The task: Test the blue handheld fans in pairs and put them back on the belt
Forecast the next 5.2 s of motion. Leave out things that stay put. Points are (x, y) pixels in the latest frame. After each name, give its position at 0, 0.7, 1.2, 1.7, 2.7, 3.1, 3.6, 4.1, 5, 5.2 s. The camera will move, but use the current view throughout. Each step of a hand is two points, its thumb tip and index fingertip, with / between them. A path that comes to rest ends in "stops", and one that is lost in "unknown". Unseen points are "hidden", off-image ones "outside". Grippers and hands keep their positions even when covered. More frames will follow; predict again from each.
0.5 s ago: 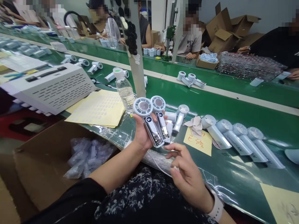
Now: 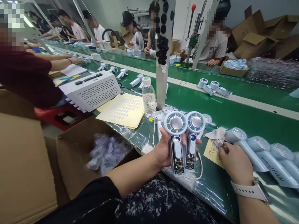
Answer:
light blue handheld fan: (176, 141) (186, 153) (194, 161) (194, 171) (232, 150) (198, 136) (200, 140) (197, 139) (196, 141) (196, 141)
light blue handheld fan: (193, 139) (207, 162) (206, 173) (215, 188) (214, 172) (227, 168) (237, 161) (232, 160) (234, 166) (236, 166)
small white wiping cloth: (217, 137) (228, 166) (223, 164) (228, 156) (238, 144) stops
left hand: (160, 128)/(184, 146) (175, 132)/(193, 163) (186, 141)/(200, 172) (192, 141)/(201, 181) (208, 186)/(218, 153) (199, 144)/(203, 136) (209, 159)/(206, 143) (206, 160)/(204, 143) (204, 152)/(201, 144) (203, 152)/(202, 143)
right hand: (221, 146)/(220, 146) (228, 152)/(227, 148) (222, 146)/(209, 142) (212, 154)/(194, 131) (229, 163)/(213, 150) (229, 170)/(214, 161) (233, 171)/(226, 156) (228, 171)/(222, 155) (229, 168)/(225, 158) (231, 170)/(226, 159)

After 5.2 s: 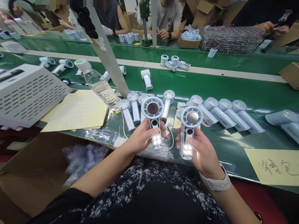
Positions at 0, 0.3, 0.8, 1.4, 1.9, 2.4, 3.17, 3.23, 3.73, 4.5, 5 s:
light blue handheld fan: (155, 121) (157, 122) (164, 129) (157, 128) (166, 129) (167, 131) (163, 160) (160, 143) (113, 110) (281, 116) (273, 125)
light blue handheld fan: (189, 131) (189, 130) (187, 135) (190, 136) (190, 132) (187, 134) (194, 159) (194, 143) (261, 143) (298, 110) (290, 120)
left hand: (161, 129)/(161, 121) (162, 125)/(161, 121) (159, 126)/(161, 123) (157, 127)/(165, 131) (165, 136)/(167, 124) (166, 136)/(163, 130) (165, 150)/(172, 143) (164, 154)/(168, 143) (142, 122)/(137, 115) (167, 124)/(166, 117) (154, 121)/(157, 110)
right hand: (185, 135)/(183, 127) (191, 129)/(184, 129) (193, 131)/(181, 131) (195, 128)/(184, 133) (197, 128)/(191, 120) (191, 128)/(183, 122) (183, 166)/(187, 135) (188, 157)/(195, 130) (279, 152)/(255, 138) (251, 122)/(280, 110) (265, 129)/(286, 125)

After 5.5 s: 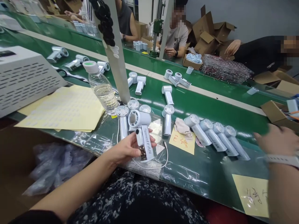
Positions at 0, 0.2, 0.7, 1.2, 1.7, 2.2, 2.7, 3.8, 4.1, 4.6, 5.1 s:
light blue handheld fan: (142, 133) (143, 133) (132, 137) (127, 133) (132, 144) (122, 147) (116, 161) (151, 142) (157, 138) (153, 147) (154, 150)
light blue handheld fan: (167, 94) (167, 94) (158, 91) (146, 127) (153, 130) (148, 131) (148, 136) (188, 151) (194, 146) (183, 154) (176, 158)
white charging cable: (155, 167) (155, 167) (155, 167) (153, 171) (140, 189) (141, 189) (140, 186) (155, 168) (155, 168) hidden hidden
left hand: (142, 154)/(149, 131) (150, 155)/(151, 138) (137, 127)/(152, 131) (123, 121)/(143, 126) (120, 122)/(146, 133) (114, 122)/(142, 135) (108, 133)/(143, 142) unknown
right hand: (242, 122)/(248, 117) (189, 108)/(193, 104) (165, 103)/(162, 101) (164, 148)/(165, 152) (146, 167)/(148, 178) (145, 169)/(147, 181) (151, 163)/(151, 177) (168, 161)/(168, 144) (186, 146)/(183, 140) (173, 159)/(175, 149) (169, 167)/(168, 154)

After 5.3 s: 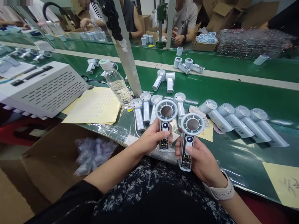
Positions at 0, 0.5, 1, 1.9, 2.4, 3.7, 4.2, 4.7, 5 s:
light blue handheld fan: (165, 123) (165, 123) (166, 125) (173, 133) (172, 132) (171, 145) (86, 111) (157, 126) (192, 141)
light blue handheld fan: (189, 139) (188, 142) (191, 141) (200, 141) (203, 145) (204, 158) (215, 144) (226, 132) (182, 159)
left hand: (172, 133)/(169, 125) (172, 131)/(169, 125) (173, 133)/(170, 125) (177, 142)/(177, 129) (171, 133)/(177, 128) (179, 155)/(181, 137) (101, 125)/(123, 105) (161, 123)/(168, 113) (200, 149)/(193, 114)
right hand: (183, 146)/(181, 140) (183, 149)/(179, 143) (185, 146)/(183, 141) (207, 135)/(195, 139) (212, 136)/(200, 137) (197, 163)/(205, 134) unknown

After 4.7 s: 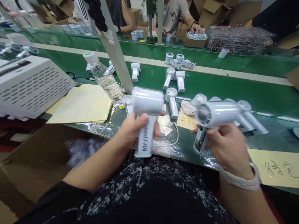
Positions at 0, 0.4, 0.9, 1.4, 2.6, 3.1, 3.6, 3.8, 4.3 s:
light blue handheld fan: (147, 119) (181, 132) (187, 138) (185, 141) hidden hidden hidden hidden hidden
light blue handheld fan: (213, 122) (173, 151) (172, 146) (172, 146) hidden hidden hidden hidden hidden
light blue handheld fan: (169, 77) (169, 77) (169, 77) (169, 77) (169, 77) (153, 66) (133, 112) (122, 113) (59, 120)
light blue handheld fan: (180, 80) (180, 80) (180, 80) (180, 80) (189, 82) (180, 75) (162, 109) (155, 111) (144, 126)
clear plastic bottle with white cap: (105, 78) (105, 78) (105, 78) (105, 78) (105, 78) (105, 78) (105, 78) (105, 78) (101, 84)
left hand: (150, 116)/(158, 107) (188, 138)/(183, 108) (191, 145)/(187, 111) (187, 144)/(183, 119) (163, 128)/(167, 125) (161, 128)/(166, 126) (143, 109)/(161, 114) (136, 111)/(157, 117) (133, 116)/(152, 125)
right hand: (204, 127)/(206, 112) (184, 138)/(174, 129) (191, 141)/(171, 141) (185, 142)/(172, 135) (191, 84)/(194, 83) (176, 85)/(179, 87) (158, 140)/(158, 124) (163, 131)/(162, 122) (97, 81)/(108, 62)

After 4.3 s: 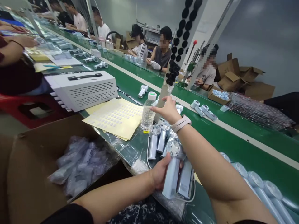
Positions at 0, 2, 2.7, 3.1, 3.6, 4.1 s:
light blue handheld fan: (172, 167) (205, 178) (180, 172) (162, 168) (189, 175) (232, 206)
light blue handheld fan: (186, 174) (202, 172) (190, 173) (184, 173) (192, 167) (223, 202)
small white wiping cloth: (211, 163) (211, 163) hidden hidden (208, 160) (209, 172)
clear plastic bottle with white cap: (149, 112) hidden (186, 104) (151, 112) (152, 109) (152, 109)
left hand: (167, 151)/(181, 169) (177, 156)/(188, 170) unknown

